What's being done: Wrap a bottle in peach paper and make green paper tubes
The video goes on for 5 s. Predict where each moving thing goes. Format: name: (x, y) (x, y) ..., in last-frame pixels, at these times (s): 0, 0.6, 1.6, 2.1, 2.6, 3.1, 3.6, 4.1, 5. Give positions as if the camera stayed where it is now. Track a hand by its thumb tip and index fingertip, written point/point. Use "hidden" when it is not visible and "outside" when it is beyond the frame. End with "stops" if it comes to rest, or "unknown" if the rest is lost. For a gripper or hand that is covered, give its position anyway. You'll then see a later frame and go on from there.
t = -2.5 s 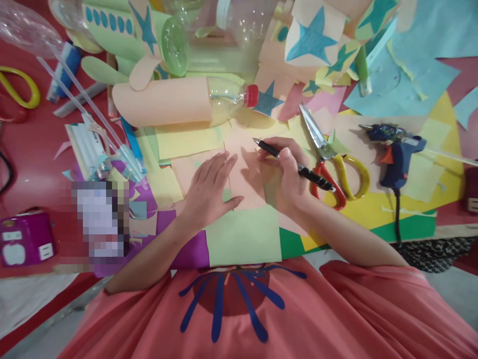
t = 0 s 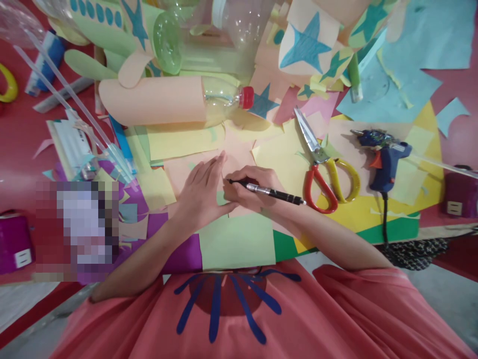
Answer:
black and silver pen: (264, 190) (264, 192) (265, 188) (265, 187) (268, 184) (275, 182) (280, 181) (287, 180) (299, 175)
right hand: (233, 184)/(232, 187) (232, 183)/(232, 186) (234, 179)/(235, 181) (235, 178)/(236, 180) (240, 175)/(241, 177) (244, 174)/(246, 176) (249, 173)/(253, 177) (255, 172)/(260, 176) (260, 174)/(274, 179)

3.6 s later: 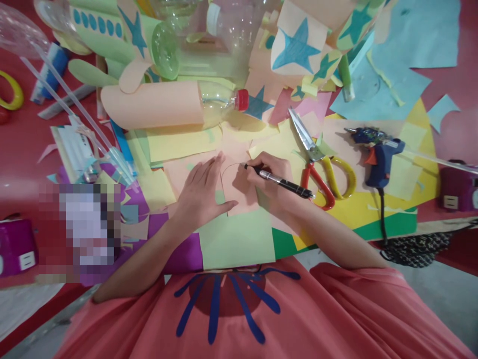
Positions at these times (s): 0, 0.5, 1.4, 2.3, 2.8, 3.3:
black and silver pen: (276, 179) (283, 178) (295, 173) (270, 169) (289, 168) (277, 169)
folded peach paper piece: (239, 181) (239, 181) (239, 181) (238, 182) (243, 186) (223, 179)
left hand: (235, 202)/(224, 153) (234, 203)/(224, 153) (234, 203)/(224, 154) (233, 202)/(225, 155) (235, 203)/(233, 166) (225, 197)/(238, 179)
right hand: (246, 172)/(250, 176) (252, 171)/(256, 175) (257, 173)/(270, 178) (245, 168)/(251, 147) (257, 158)/(267, 145) (250, 165)/(251, 140)

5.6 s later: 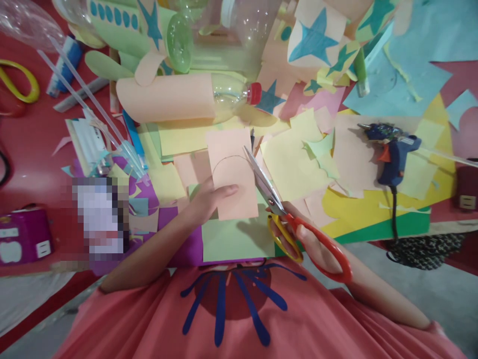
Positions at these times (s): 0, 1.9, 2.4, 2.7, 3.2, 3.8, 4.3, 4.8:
folded peach paper piece: (232, 173) (235, 174) (237, 169) (241, 155) (239, 154) (241, 155) (235, 155) (235, 159)
left hand: (237, 187)/(239, 174) (241, 184)/(239, 186) (233, 176)/(231, 181) (223, 211)/(255, 192) (235, 179)/(243, 191) (232, 181)/(237, 193) (226, 171)/(231, 182) (226, 175)/(229, 180)

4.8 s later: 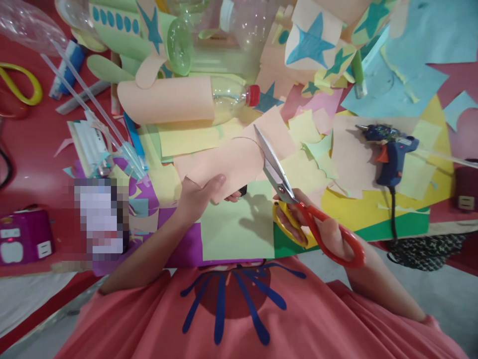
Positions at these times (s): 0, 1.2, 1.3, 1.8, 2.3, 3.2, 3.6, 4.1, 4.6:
folded peach paper piece: (235, 160) (209, 170) (206, 168) (205, 167) (212, 170) (206, 161) stops
scissors with red and yellow handles: (289, 197) (266, 206) (266, 205) (267, 204) (273, 200) (273, 202) (275, 206) stops
left hand: (226, 176)/(229, 181) (225, 187)/(225, 197) (223, 176)/(223, 194) (222, 176)/(220, 192) (229, 184)/(223, 200) (218, 177)/(213, 192) (223, 178)/(215, 195) (227, 184)/(216, 200) (223, 181)/(215, 196)
right hand: (334, 223)/(274, 205) (288, 223)/(257, 217) (289, 223)/(257, 216) (291, 226)/(261, 219) (308, 218)/(264, 217) (304, 225)/(265, 217) (304, 231)/(268, 219) stops

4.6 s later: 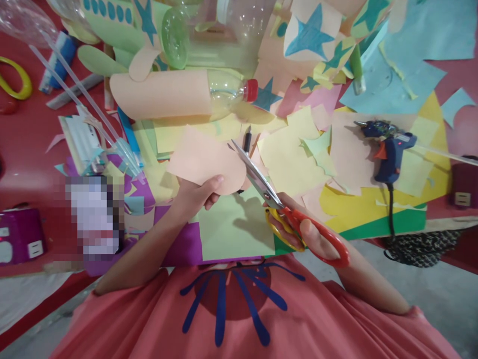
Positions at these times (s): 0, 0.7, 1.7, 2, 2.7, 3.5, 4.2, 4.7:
black and silver pen: (246, 148) (246, 148) (246, 148) (246, 149) (311, 115) (275, 128) stops
folded peach paper piece: (206, 160) (206, 154) (184, 143) (189, 144) (189, 143) (222, 156) (235, 162) (238, 164)
scissors with red and yellow handles: (276, 202) (276, 199) (329, 147) stops
left hand: (220, 178)/(212, 194) (216, 170)/(209, 183) (201, 154)/(198, 175) (203, 155)/(206, 170) (203, 156)/(208, 170) (230, 170)/(217, 183) (236, 171)/(214, 192) (236, 173)/(220, 177)
right hand: (304, 225)/(267, 216) (300, 219)/(269, 211) (306, 157)/(298, 154) (243, 153)/(241, 155) (305, 129)/(306, 123) (253, 150)/(245, 140) (261, 149)/(253, 153) (254, 150)/(246, 149)

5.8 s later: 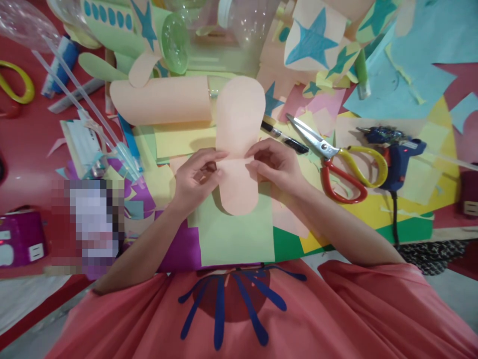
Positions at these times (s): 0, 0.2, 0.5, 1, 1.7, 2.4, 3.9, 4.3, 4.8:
folded peach paper piece: (239, 152) (237, 152) (233, 155) (232, 157) (230, 156) (231, 160) (239, 165) stops
scissors with red and yellow handles: (330, 153) (330, 153) (330, 153) (330, 153) (332, 154) (352, 165) (307, 180) stops
left hand: (220, 171)/(228, 157) (222, 174)/(230, 157) (229, 178)/(236, 163) (229, 177)/(234, 159) (227, 174)/(232, 155) (229, 179)/(233, 157) (232, 186)/(239, 165) stops
right hand: (248, 164)/(249, 161) (247, 167)/(248, 160) (248, 167)/(244, 165) (321, 133)/(319, 171) (335, 178)/(341, 146) (338, 178)/(341, 162) (295, 196)/(294, 174) stops

